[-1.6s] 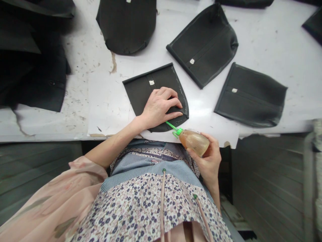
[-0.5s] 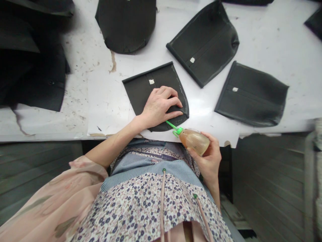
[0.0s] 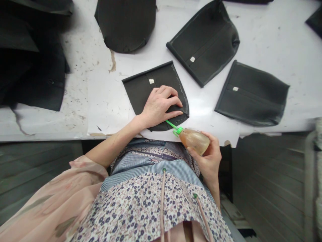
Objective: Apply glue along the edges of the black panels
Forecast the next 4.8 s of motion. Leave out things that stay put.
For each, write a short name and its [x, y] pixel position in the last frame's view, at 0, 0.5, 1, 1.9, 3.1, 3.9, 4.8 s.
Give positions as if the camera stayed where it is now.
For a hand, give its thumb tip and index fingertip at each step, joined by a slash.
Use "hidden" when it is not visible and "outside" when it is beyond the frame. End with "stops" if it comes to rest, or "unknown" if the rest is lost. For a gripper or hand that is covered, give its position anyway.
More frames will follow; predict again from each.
glue bottle with green nozzle: [193, 141] [193, 140] [194, 140] [194, 140] [193, 140] [195, 142] [202, 148]
left hand: [180, 112]/[179, 106] [180, 112]/[179, 106] [181, 112]/[179, 106] [181, 111]/[180, 105] [182, 109]/[180, 104] [180, 105]/[180, 103] [174, 107]/[179, 102]
right hand: [187, 147]/[201, 133] [187, 147]/[201, 133] [187, 147]/[201, 132] [187, 146]/[201, 132] [188, 146]/[201, 132] [190, 148]/[202, 135] [196, 154]/[211, 140]

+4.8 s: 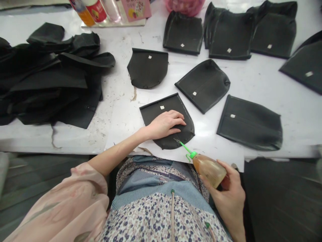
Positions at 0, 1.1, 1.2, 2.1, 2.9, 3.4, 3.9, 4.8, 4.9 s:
glue bottle with green nozzle: [208, 169] [208, 166] [207, 166] [203, 170] [201, 170] [202, 170] [206, 170] stops
left hand: [181, 130]/[185, 126] [181, 124]/[184, 117] [180, 125]/[183, 119] [175, 140]/[174, 141] [175, 140]/[175, 140] [173, 139]/[177, 138] [178, 137]/[177, 134] [180, 137]/[181, 130] [181, 137]/[181, 130]
right hand: [202, 175]/[216, 162] [202, 171]/[216, 160] [202, 171]/[215, 159] [197, 175]/[211, 162] [196, 176]/[208, 163] [197, 174]/[209, 161] [200, 174]/[215, 161] [199, 173]/[217, 164] [200, 174]/[219, 164]

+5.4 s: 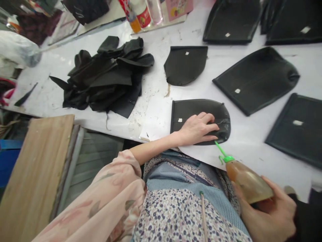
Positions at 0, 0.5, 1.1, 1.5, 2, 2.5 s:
glue bottle with green nozzle: [247, 182] [237, 178] [234, 180] [231, 178] [224, 177] [217, 173]
right hand: [232, 178]/[265, 174] [226, 180]/[254, 174] [226, 183]/[248, 176] [224, 182]/[245, 174] [217, 181]/[236, 172] [211, 178]/[228, 168]

